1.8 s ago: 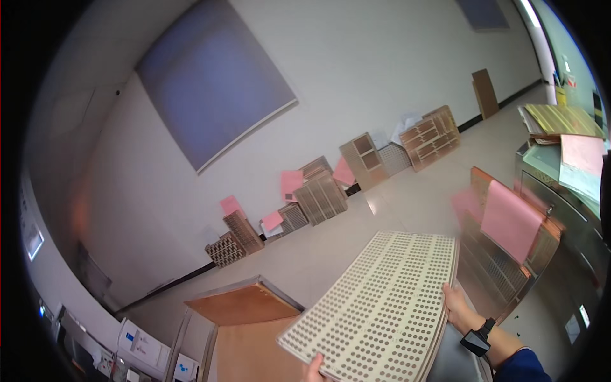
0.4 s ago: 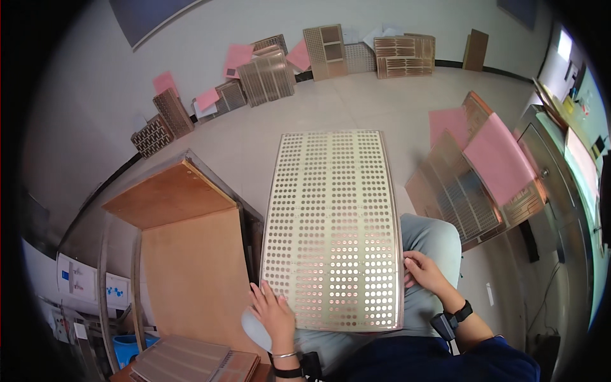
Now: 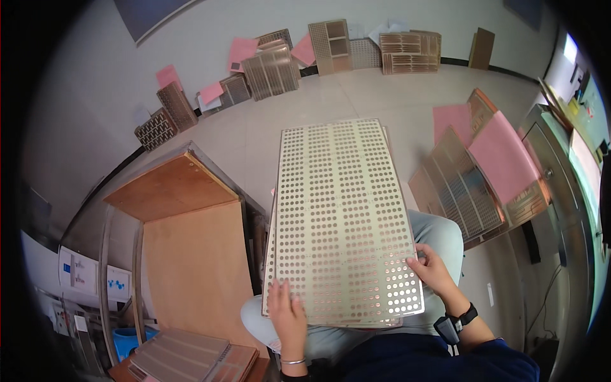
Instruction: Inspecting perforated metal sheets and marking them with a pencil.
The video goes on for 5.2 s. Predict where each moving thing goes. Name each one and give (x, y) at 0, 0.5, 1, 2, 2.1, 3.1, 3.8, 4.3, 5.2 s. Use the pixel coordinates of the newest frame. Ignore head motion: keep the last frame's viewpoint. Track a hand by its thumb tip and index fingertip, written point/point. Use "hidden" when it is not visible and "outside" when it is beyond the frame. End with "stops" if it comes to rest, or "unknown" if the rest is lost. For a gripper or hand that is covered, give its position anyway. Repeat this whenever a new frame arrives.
pale green perforated sheet: (339, 212) (318, 220) (318, 218) (322, 159) (324, 155) (355, 194) (352, 193) (367, 192) (350, 228)
left hand: (295, 300)/(278, 282) (200, 374)/(182, 362) outside (250, 300)/(228, 282) (264, 292)/(244, 273) (262, 290)/(257, 274) (263, 291)/(259, 276) (270, 286)/(273, 277) (262, 303)/(257, 294)
right hand: (408, 260)/(408, 252) (379, 273)/(370, 265) (367, 277)/(361, 267) (364, 252)/(352, 237) (362, 250)/(351, 235) (461, 209)/(457, 198) (459, 210)/(455, 198) (439, 222)/(429, 225) (598, 218)/(598, 219)

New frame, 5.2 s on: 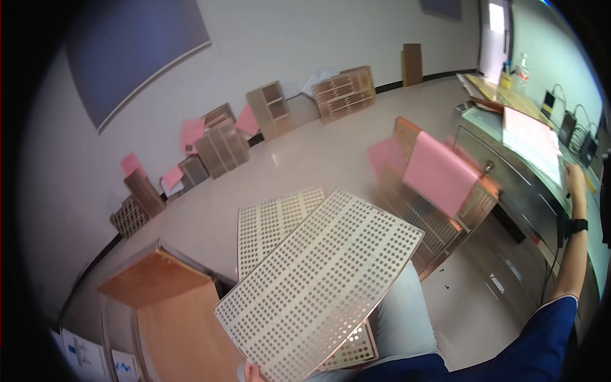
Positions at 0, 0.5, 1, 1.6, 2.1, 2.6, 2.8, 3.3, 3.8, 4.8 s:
pale green perforated sheet: (315, 285) (316, 284) (314, 285) (327, 291) (305, 289) (297, 289) (294, 290) (293, 291) (291, 290) (331, 294)
white pencil: hidden hidden hidden (262, 289) (256, 300) (254, 301) (252, 301) (251, 300) (248, 302) (407, 203)
left hand: (254, 364)/(248, 358) (255, 366)/(253, 356) (256, 368)/(253, 359) (260, 357)/(259, 356) (272, 337)/(262, 325) (272, 339)/(265, 326) (271, 338)/(263, 326) (271, 339)/(262, 325) (269, 338)/(261, 325) (261, 340)/(256, 334)

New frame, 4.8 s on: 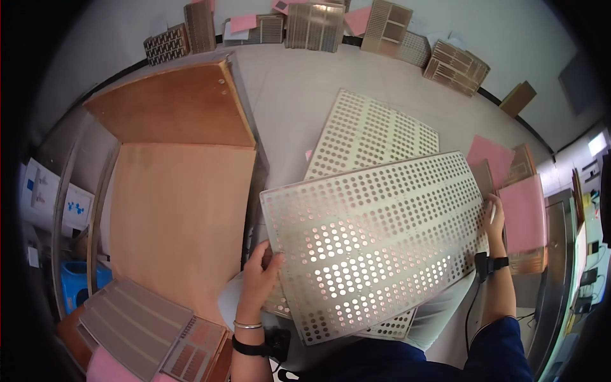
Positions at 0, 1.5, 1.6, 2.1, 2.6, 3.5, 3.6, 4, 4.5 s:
pale green perforated sheet: (387, 244) (417, 237) (408, 233) (397, 243) (437, 273) (349, 153) (335, 155) (306, 162) (304, 166)
white pencil: (493, 212) (511, 251) (506, 254) (494, 264) (479, 258) (447, 245) (438, 249) (457, 238) (456, 242)
left hand: (281, 256)/(275, 243) (206, 269)/(205, 247) (203, 274)/(196, 253) (180, 281)/(181, 262) (128, 258)/(144, 240) (311, 274)/(317, 244) (319, 275)/(313, 249) (271, 288)/(272, 260) (258, 291)/(257, 263)
right hand: (489, 200)/(488, 194) (500, 237)/(489, 229) (493, 243)/(484, 239) (480, 257)/(472, 260) (512, 232)/(510, 225) (435, 226)/(426, 209) (423, 230)/(415, 213) (445, 223)/(436, 209) (444, 227)/(435, 214)

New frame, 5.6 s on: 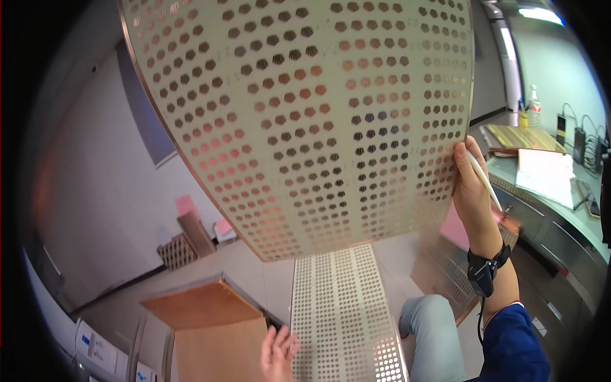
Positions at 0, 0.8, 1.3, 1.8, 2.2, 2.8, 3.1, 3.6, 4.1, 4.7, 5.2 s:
pale green perforated sheet: (320, 119) (346, 62) (336, 70) (316, 86) (302, 175) (342, 272) (362, 284) (366, 285) (352, 291) (337, 294) (324, 295)
white pencil: (483, 180) (517, 165) (508, 168) (484, 175) (419, 260) (453, 268) (476, 275) (474, 279) (476, 276) (465, 280) (453, 285)
left hand: (277, 348)/(274, 330) (292, 350)/(293, 337) (292, 350)/(294, 339) (292, 352)/(295, 341) (331, 343)/(329, 326) (312, 364)/(307, 355) (322, 373)/(319, 362) (325, 373)/(321, 364) (304, 381)/(296, 369) outside/(255, 365) (306, 366)/(300, 355)
right hand: (456, 146)/(445, 142) (501, 117)/(486, 108) (488, 119)/(476, 114) (460, 137)/(448, 133) (394, 238)/(385, 227) (433, 254)/(423, 249) (456, 256)/(446, 252) (454, 262)/(444, 259) (457, 258)/(446, 254) (446, 262)/(433, 258) (434, 272)/(425, 269)

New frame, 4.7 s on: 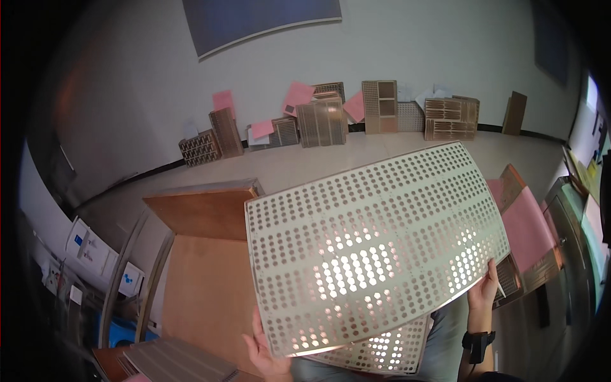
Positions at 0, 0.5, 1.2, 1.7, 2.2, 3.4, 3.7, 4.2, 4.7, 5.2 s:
pale green perforated sheet: (384, 248) (361, 243) (357, 241) (346, 251) (353, 249) (295, 260) (282, 266) (280, 267) (275, 272) (237, 268)
white pencil: (499, 286) (483, 283) (508, 281) (481, 278) (477, 284) (424, 298) (432, 278) (426, 290) (421, 299) (363, 332)
left hand: (242, 336)/(258, 308) (318, 324)/(316, 309) (305, 326)/(299, 311) (242, 314)/(231, 299) (290, 330)/(289, 315) (317, 352)/(310, 335) (285, 357)/(272, 343) (259, 358)/(250, 346) (246, 361)/(242, 349) (288, 368)/(271, 352)
right hand: (491, 258)/(481, 246) (472, 261)/(465, 254) (493, 256)/(490, 244) (464, 261)/(451, 257) (461, 263)/(447, 262) (405, 288)/(396, 281) (417, 268)/(410, 258) (408, 281)/(403, 272) (399, 292)/(391, 280) (337, 337)/(324, 329)

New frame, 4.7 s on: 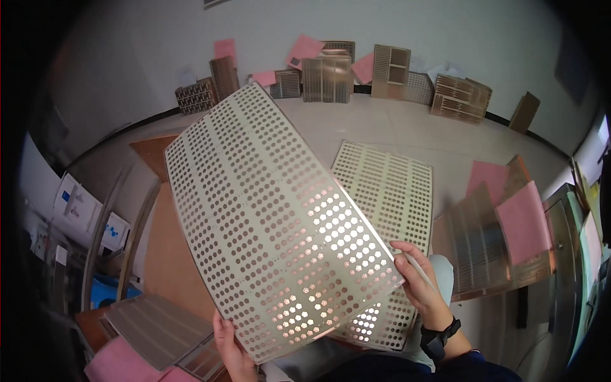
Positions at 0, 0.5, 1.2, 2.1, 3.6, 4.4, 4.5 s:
pale green perforated sheet: (267, 222) (226, 214) (331, 214) (358, 216) (316, 224) (304, 232) (317, 224)
white pencil: (420, 271) (356, 299) (454, 252) (459, 255) (470, 269) (462, 261) (468, 259)
left hand: (227, 320)/(223, 305) (271, 331)/(254, 311) (253, 309)/(243, 283) (269, 294)/(267, 271) (212, 307)/(221, 290) (200, 292)/(210, 269) (200, 283)/(212, 262)
right hand: (399, 259)/(392, 245) (328, 301)/(314, 290) (432, 233)/(421, 220) (441, 233)/(433, 221) (456, 246)/(440, 229) (447, 234)/(438, 234) (458, 228)/(448, 225)

